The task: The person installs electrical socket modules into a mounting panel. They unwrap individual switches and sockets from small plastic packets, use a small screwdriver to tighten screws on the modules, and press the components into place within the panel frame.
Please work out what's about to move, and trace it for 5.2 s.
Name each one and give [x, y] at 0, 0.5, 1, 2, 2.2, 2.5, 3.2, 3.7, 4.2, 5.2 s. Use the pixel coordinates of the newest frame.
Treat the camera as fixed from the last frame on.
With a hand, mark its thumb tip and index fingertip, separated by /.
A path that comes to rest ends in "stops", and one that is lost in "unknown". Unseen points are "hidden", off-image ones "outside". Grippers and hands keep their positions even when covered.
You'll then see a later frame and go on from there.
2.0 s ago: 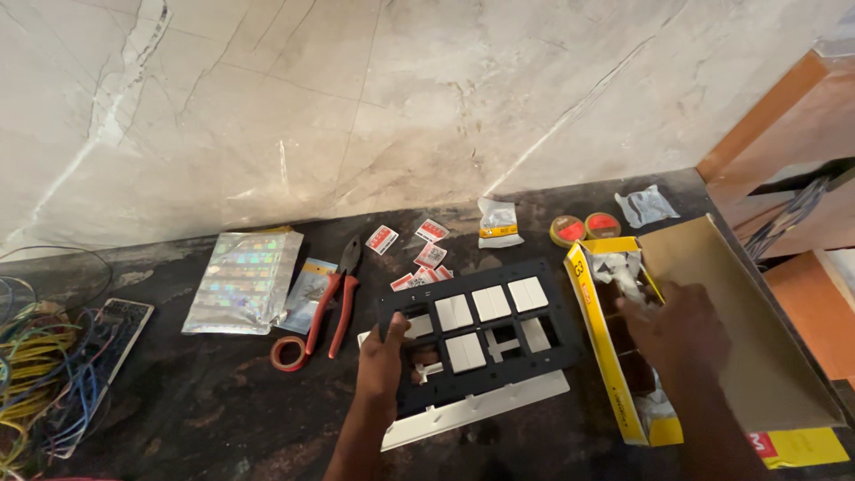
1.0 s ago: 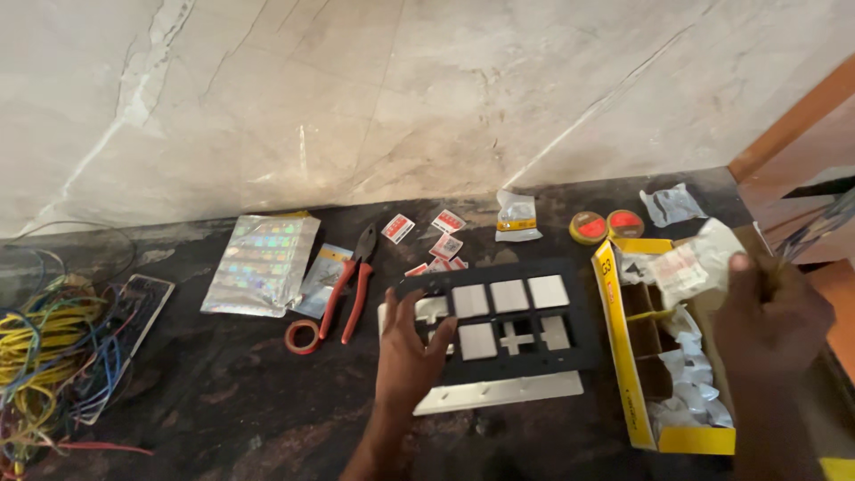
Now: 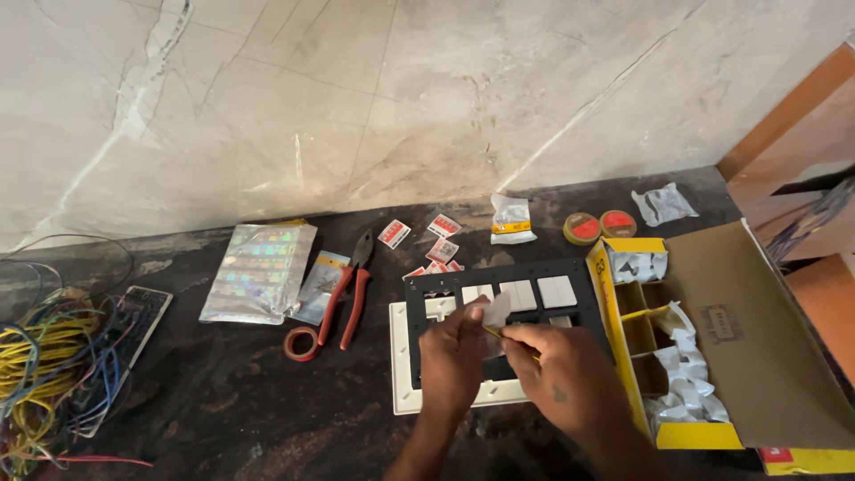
yellow screwdriver: [514, 345] [515, 341] [519, 336] [546, 365] [563, 357] [583, 341] [589, 344] [588, 344] [553, 311] [532, 335]
white plastic packet: [492, 321] [488, 322] [470, 310] [491, 335] [509, 332] [526, 336] [537, 307] [534, 308] [533, 245] [533, 245]
white switch module: hidden hidden hidden hidden hidden hidden [426, 302] [376, 268] [480, 323] [489, 338]
red and white label card: hidden hidden hidden hidden hidden hidden [454, 327] [426, 239] stops
left hand: [475, 310]/[483, 309] [466, 308]/[473, 313] [450, 303]/[466, 308] [477, 313]/[461, 311] [489, 319]/[486, 312] [498, 326]/[508, 326] [454, 289]/[452, 290] [395, 247]/[389, 245] [446, 292]/[484, 298] [491, 359]/[487, 317]
right hand: [504, 344]/[506, 331] [499, 356]/[513, 351] [480, 344]/[491, 347] [513, 353]/[500, 337] [522, 349]/[516, 335] [530, 342]/[525, 336] [555, 313]/[556, 326] [548, 312]/[554, 323] [514, 319]/[518, 313] [491, 344]/[487, 335]

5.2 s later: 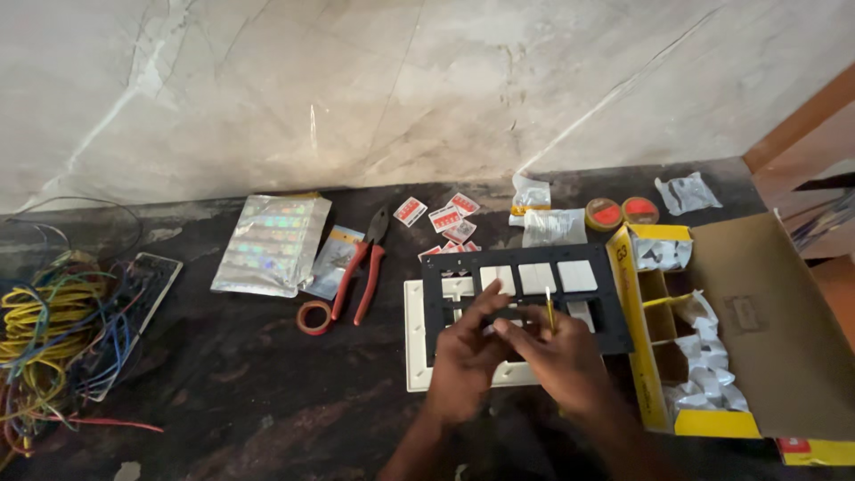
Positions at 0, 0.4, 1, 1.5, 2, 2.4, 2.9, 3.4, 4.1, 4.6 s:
yellow screwdriver: [550, 318] [537, 326] [489, 342] [464, 355] [467, 358] [464, 368] [521, 326] [521, 325] [699, 331] [746, 330]
white switch module: [506, 318] [492, 292] [472, 323] [470, 316] [473, 317] [472, 322] [473, 333] [474, 320] [470, 319] [478, 317]
left hand: [510, 338]/[507, 297] [433, 297]/[420, 278] [453, 314]/[447, 306] [445, 308]/[448, 301] [451, 301]/[451, 292] [453, 306]/[460, 299] [455, 312]/[455, 303] [475, 320]/[456, 301] [446, 291]/[454, 294] [448, 291]/[433, 277]
right hand: [508, 324]/[503, 316] [493, 305]/[495, 297] [465, 339]/[484, 332] [458, 328]/[473, 328] [460, 329]/[477, 332] [463, 342]/[477, 332] [467, 347]/[539, 322] [465, 341]/[528, 348] [659, 342]/[708, 348] [733, 329]/[754, 346]

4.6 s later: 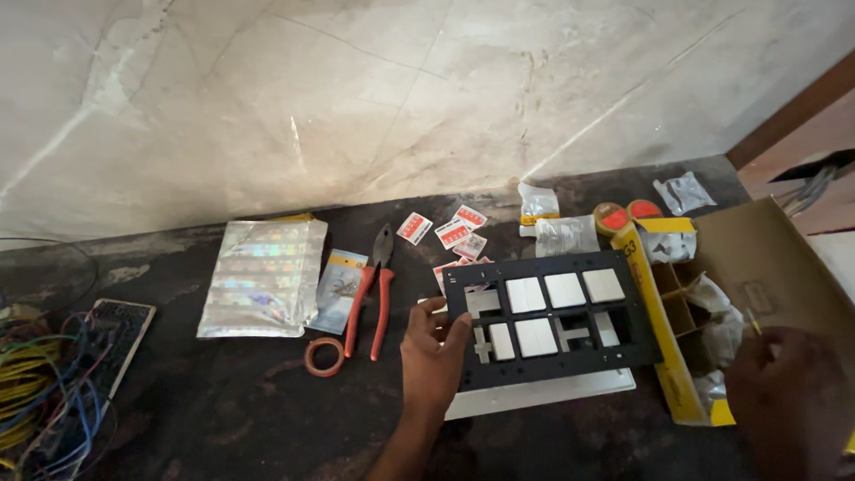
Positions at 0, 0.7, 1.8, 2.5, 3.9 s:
yellow screwdriver: [757, 329] hidden [538, 324] [552, 344] [585, 328]
white plastic packet: [723, 341] [544, 356] [509, 329] [510, 346] [526, 323]
left hand: [467, 317]/[445, 303] [552, 358]/[553, 356] [502, 328]/[507, 312] [481, 307]/[479, 324] [504, 331]/[510, 331]
right hand: [747, 330]/[764, 344] [560, 320]/[558, 315] [546, 339]/[553, 341] [507, 366]/[503, 348] [551, 335]/[546, 327]

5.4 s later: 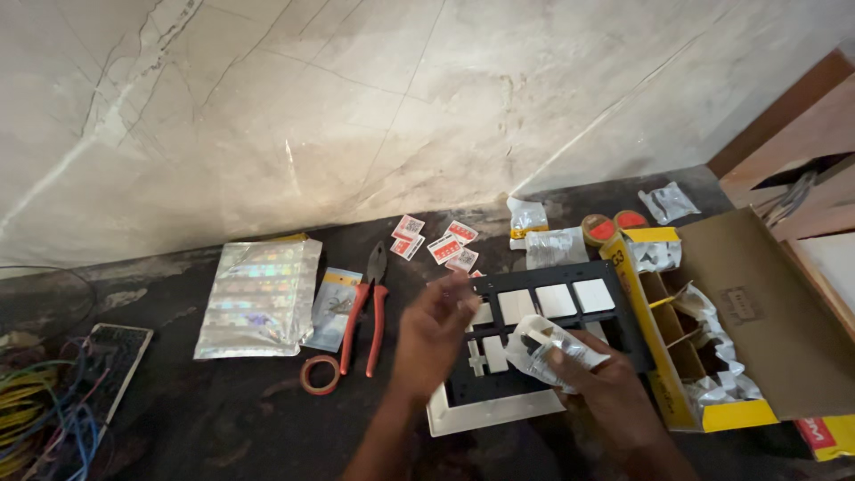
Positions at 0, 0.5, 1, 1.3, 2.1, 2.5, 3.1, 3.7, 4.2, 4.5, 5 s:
yellow screwdriver: hidden hidden hidden [595, 240] [520, 327] [546, 368] [489, 375] [471, 387] [543, 341] stops
white plastic packet: [552, 351] [549, 346] [568, 249] [578, 215] [589, 223] stops
white switch module: hidden [510, 345] [455, 339] [456, 321] [492, 330] [504, 329] [478, 353] [480, 353] [485, 349] [485, 351] [479, 357]
left hand: [475, 303]/[470, 281] [522, 352]/[521, 332] [466, 331]/[455, 328] [458, 322]/[461, 308] [491, 341]/[479, 316] [434, 321]/[427, 317] [459, 344]/[471, 353] [461, 346]/[473, 345] [491, 357]/[481, 337] [493, 363]/[484, 336] [484, 367]/[465, 334]
right hand: [552, 347]/[546, 347] [546, 338]/[545, 343] [571, 231]/[573, 261] [593, 192]/[585, 209] [486, 361]/[496, 332] [528, 338]/[512, 343] [476, 381]/[489, 363] [478, 383]/[482, 363] [490, 375]/[542, 327] [500, 379]/[542, 331] [519, 383]/[551, 370]

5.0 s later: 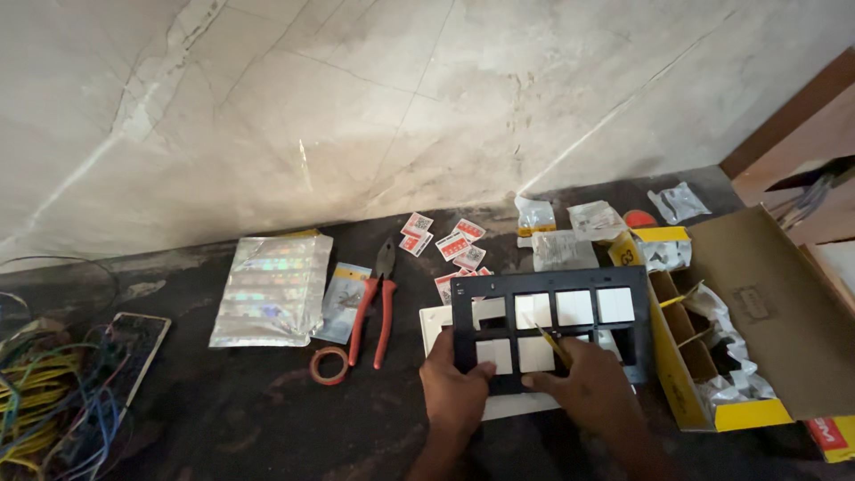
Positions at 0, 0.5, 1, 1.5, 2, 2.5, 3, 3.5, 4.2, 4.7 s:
black switch mounting panel: [552, 330] [529, 327] [538, 329] [542, 337] [538, 334] [538, 343] [511, 336] stops
yellow screwdriver: [553, 345] [543, 350] hidden hidden hidden hidden outside hidden hidden hidden
white switch module: [502, 355] [485, 356] [489, 355] [495, 368] [495, 365] [493, 367] [482, 366] stops
white switch module: [485, 354] [471, 361] [471, 357] [478, 370] [479, 370] [478, 363] [466, 368] stops
yellow box with dividers: [695, 329] [695, 329] [691, 332] [682, 328] [691, 328] [695, 342] [713, 342] [702, 336] [672, 263] [672, 263]
yellow box with red logo: [831, 436] [831, 436] [831, 436] [831, 436] [831, 436] [831, 436] [831, 436] [818, 438] [796, 353] [768, 336]
left hand: [490, 364]/[472, 331] [475, 330]/[466, 324] [457, 321]/[468, 326] [464, 328]/[471, 333] [485, 349]/[470, 335] [490, 349]/[470, 343] [481, 358]/[453, 356] [767, 442]/[736, 387] [803, 356]/[744, 313] [739, 316]/[707, 297]
right hand: [525, 381]/[559, 369] [510, 382]/[535, 359] [693, 325]/[727, 320] [703, 323]/[711, 322] [647, 350]/[667, 342] [694, 363]/[716, 357] outside [807, 456]/[830, 437] [818, 423]/outside [846, 387]/[819, 363]

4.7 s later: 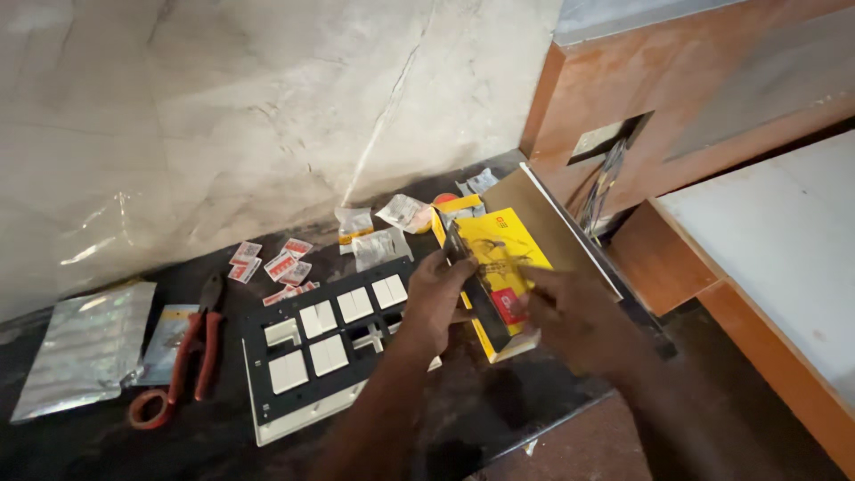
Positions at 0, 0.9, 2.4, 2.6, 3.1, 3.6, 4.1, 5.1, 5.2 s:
yellow screwdriver: hidden hidden [644, 239] [626, 259] [563, 156] [489, 169] [440, 178] [670, 201] [676, 202]
yellow box with red logo: [502, 277] [481, 271] [492, 278] [489, 278] [493, 264] [488, 264] [471, 262] [491, 289] [497, 283]
red and white packet: hidden hidden [582, 226] [555, 238] [489, 186] [449, 185] [488, 191] [620, 213] [625, 215]
left hand: [470, 266]/[463, 257] [457, 270]/[450, 251] [438, 265]/[442, 247] [453, 259]/[438, 251] [478, 279]/[444, 253] [478, 273]/[444, 250] [485, 265]/[448, 243] [468, 306]/[441, 282] [479, 297]/[449, 270]
right hand: [523, 302]/[518, 288] [472, 301]/[521, 279] [605, 221]/[603, 229] [583, 241]/[586, 246] [552, 211]/[560, 186] [469, 190]/[503, 168] [430, 201]/[448, 174] [666, 210]/[620, 197] [669, 218]/[617, 193]

